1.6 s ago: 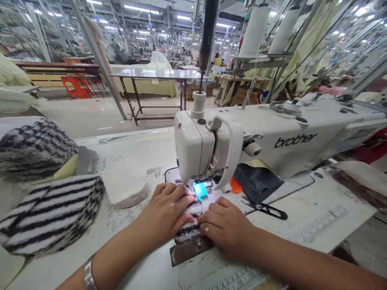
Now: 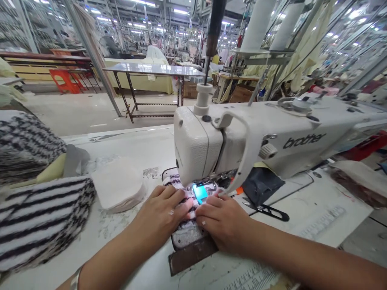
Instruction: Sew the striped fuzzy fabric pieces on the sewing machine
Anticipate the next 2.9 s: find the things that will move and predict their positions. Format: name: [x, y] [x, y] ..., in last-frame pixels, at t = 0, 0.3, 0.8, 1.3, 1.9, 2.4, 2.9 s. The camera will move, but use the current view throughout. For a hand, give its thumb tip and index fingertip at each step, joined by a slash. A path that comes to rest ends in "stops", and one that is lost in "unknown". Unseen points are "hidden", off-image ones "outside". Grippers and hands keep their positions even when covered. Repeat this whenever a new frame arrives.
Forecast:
black-and-white striped fuzzy fabric piece: [187, 194] [179, 183] [175, 177] [173, 177] [170, 172] [167, 171] [162, 176]
left hand: [191, 212]/[194, 204] [188, 206]/[194, 202] [189, 203]/[196, 204] [192, 209]/[193, 209] [190, 197]/[188, 202] [187, 192]/[183, 199] [184, 198]/[185, 198]
right hand: [205, 223]/[199, 223] [204, 215]/[197, 216] [203, 211]/[197, 212] [203, 206]/[195, 206] [202, 204]/[196, 202] [202, 206]/[195, 206] [201, 223]/[192, 218]

